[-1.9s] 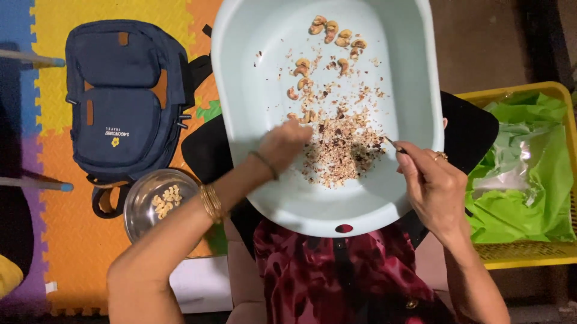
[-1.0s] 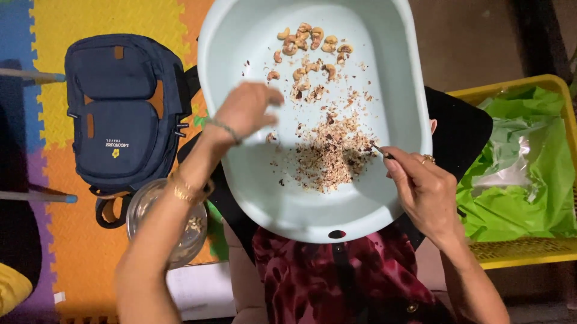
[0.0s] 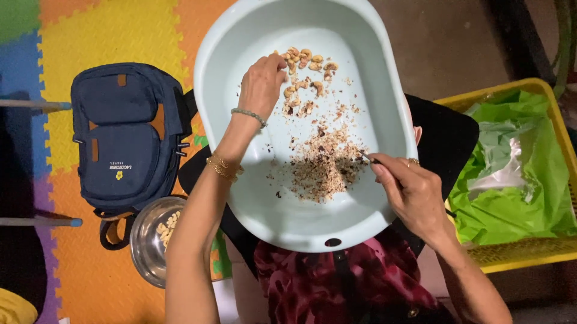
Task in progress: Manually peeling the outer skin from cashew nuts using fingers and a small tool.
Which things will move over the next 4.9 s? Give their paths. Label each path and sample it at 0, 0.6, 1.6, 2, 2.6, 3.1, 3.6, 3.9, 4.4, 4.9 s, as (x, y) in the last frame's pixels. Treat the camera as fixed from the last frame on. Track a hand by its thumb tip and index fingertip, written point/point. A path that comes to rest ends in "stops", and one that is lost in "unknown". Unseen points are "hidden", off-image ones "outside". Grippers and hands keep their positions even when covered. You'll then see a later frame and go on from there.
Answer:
small black-handled peeling knife: (370, 159) (367, 159) (346, 161) (345, 164) (348, 169) (349, 170) (344, 172) (348, 169) (348, 175) (349, 175)
cashew nut: (289, 91) hidden (328, 152) (329, 155) (331, 157) (334, 159) (333, 165) (335, 166) stops
left hand: (280, 73)/(283, 68) (292, 89)/(294, 86) (329, 166)/(336, 136) (329, 168)/(337, 139) (331, 166)/(336, 140) (334, 168)/(338, 141) (333, 172)/(341, 147) (336, 175)/(341, 149) (337, 175)/(343, 152) (338, 179)/(344, 153)
right hand: (375, 170)/(372, 157) (376, 166)/(368, 156) (356, 166)/(347, 156) (357, 172)/(350, 163) (355, 176)/(349, 166) (359, 179)/(351, 170) (354, 175)/(347, 167) (357, 174)/(348, 165) (357, 181)/(346, 172) (354, 178)/(349, 170)

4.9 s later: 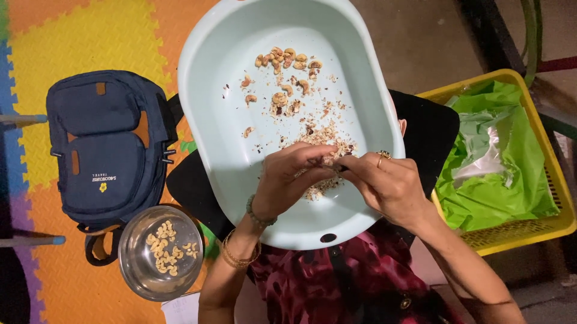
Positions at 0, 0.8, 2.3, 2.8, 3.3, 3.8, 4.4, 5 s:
small black-handled peeling knife: (341, 167) (338, 165) (338, 154) (338, 160) (339, 162) (337, 164) (333, 161) (335, 159)
left hand: (331, 172)/(334, 145) (322, 167)/(331, 142) (327, 166)/(328, 140) (323, 164)/(325, 137) (323, 167)/(326, 141) (325, 169)/(324, 144) (322, 168)/(320, 145) (321, 167)/(318, 145)
right hand: (346, 169)/(341, 162) (347, 167)/(336, 159) (342, 159)/(334, 151) (348, 166)/(340, 159) stops

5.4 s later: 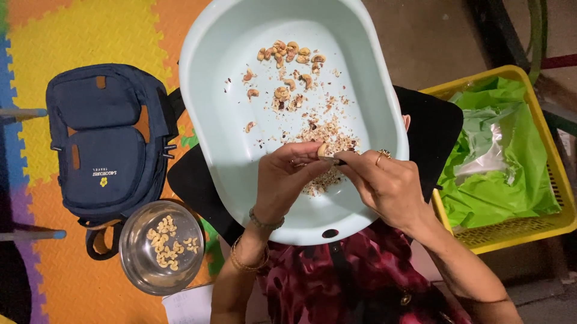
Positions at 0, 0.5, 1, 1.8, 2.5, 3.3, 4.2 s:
small black-handled peeling knife: (335, 161) (343, 145) (338, 162) (338, 159) (334, 159) (332, 163) (330, 163)
right hand: (346, 163)/(341, 158) (351, 152)/(345, 146) (347, 166)/(339, 160) (346, 162)/(339, 157) (343, 162)/(338, 157) (339, 168)/(330, 161) (337, 167)/(331, 162)

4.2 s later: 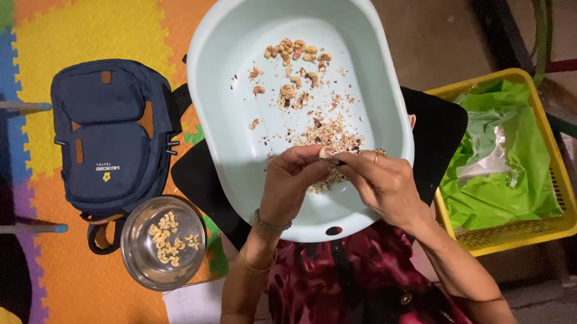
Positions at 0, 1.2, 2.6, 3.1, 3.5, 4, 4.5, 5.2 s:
small black-handled peeling knife: (336, 161) (337, 144) (333, 161) (335, 158) (343, 145) (336, 157) (346, 149) (358, 154)
cashew nut: (325, 153) (313, 155) (321, 157) (324, 153) (324, 154) (322, 156) (328, 150) (330, 156)
left hand: (323, 165)/(321, 148) (311, 168)/(310, 154) (320, 166)/(316, 148) (325, 164)/(317, 151) (325, 163)/(319, 150) (324, 163)/(319, 152) (322, 156)/(323, 140) (325, 165)/(327, 150)
right hand: (343, 165)/(337, 160) (340, 149)/(335, 144) (337, 164)/(334, 159) (341, 160)/(338, 154) (348, 151)/(343, 145) (343, 162)/(340, 154) (353, 155)/(343, 150) (342, 155)/(338, 148)

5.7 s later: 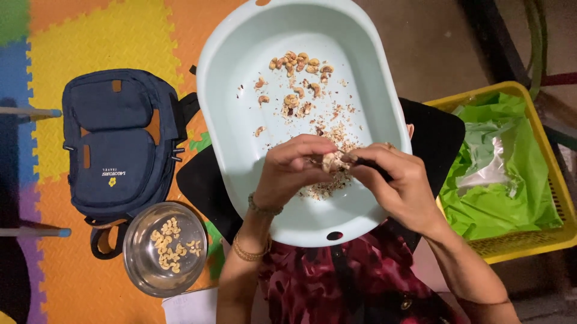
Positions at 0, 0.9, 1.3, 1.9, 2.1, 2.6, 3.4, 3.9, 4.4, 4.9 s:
small black-handled peeling knife: (362, 162) (345, 168) (345, 169) (346, 163) (344, 167) (347, 169) (357, 149) (344, 155) stops
cashew nut: (332, 161) (331, 160) (332, 160) (327, 155) (329, 156) (333, 164) (326, 146) (330, 145) stops
left hand: (331, 179)/(331, 150) (329, 169)/(331, 148) (331, 174)/(333, 150) (330, 169)/(331, 145) (328, 169)/(329, 145) (330, 175)/(333, 154) (325, 159)/(327, 135) (327, 160)/(326, 132) (330, 166)/(330, 140) (328, 164)/(327, 139)
right hand: (354, 165)/(346, 161) (354, 171)/(338, 162) (349, 173)/(340, 164) (355, 167)/(344, 160) (351, 171)/(342, 163) (353, 174)/(345, 167) (361, 156)/(352, 144) (350, 159)/(344, 148) (352, 161)/(337, 154) (354, 159)/(348, 149)

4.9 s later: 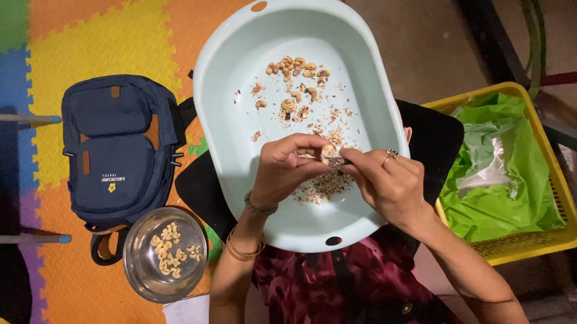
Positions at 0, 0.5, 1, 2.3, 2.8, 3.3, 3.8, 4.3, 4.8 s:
small black-handled peeling knife: (340, 160) (349, 163) stops
left hand: (325, 169)/(323, 144) (330, 171)/(330, 145) (330, 173)/(332, 146) (337, 173)/(340, 147) (337, 174)/(337, 150) (333, 170)/(335, 145) (332, 168)/(337, 144) (332, 168)/(338, 147) (335, 165)/(342, 142)
right hand: (350, 164)/(345, 154) (354, 165)/(342, 157) (352, 166)/(341, 158) (355, 167)/(346, 157) (356, 156)/(352, 147) (354, 166)/(344, 159) (356, 163)/(344, 159) (353, 165)/(343, 159) (358, 159)/(342, 173)

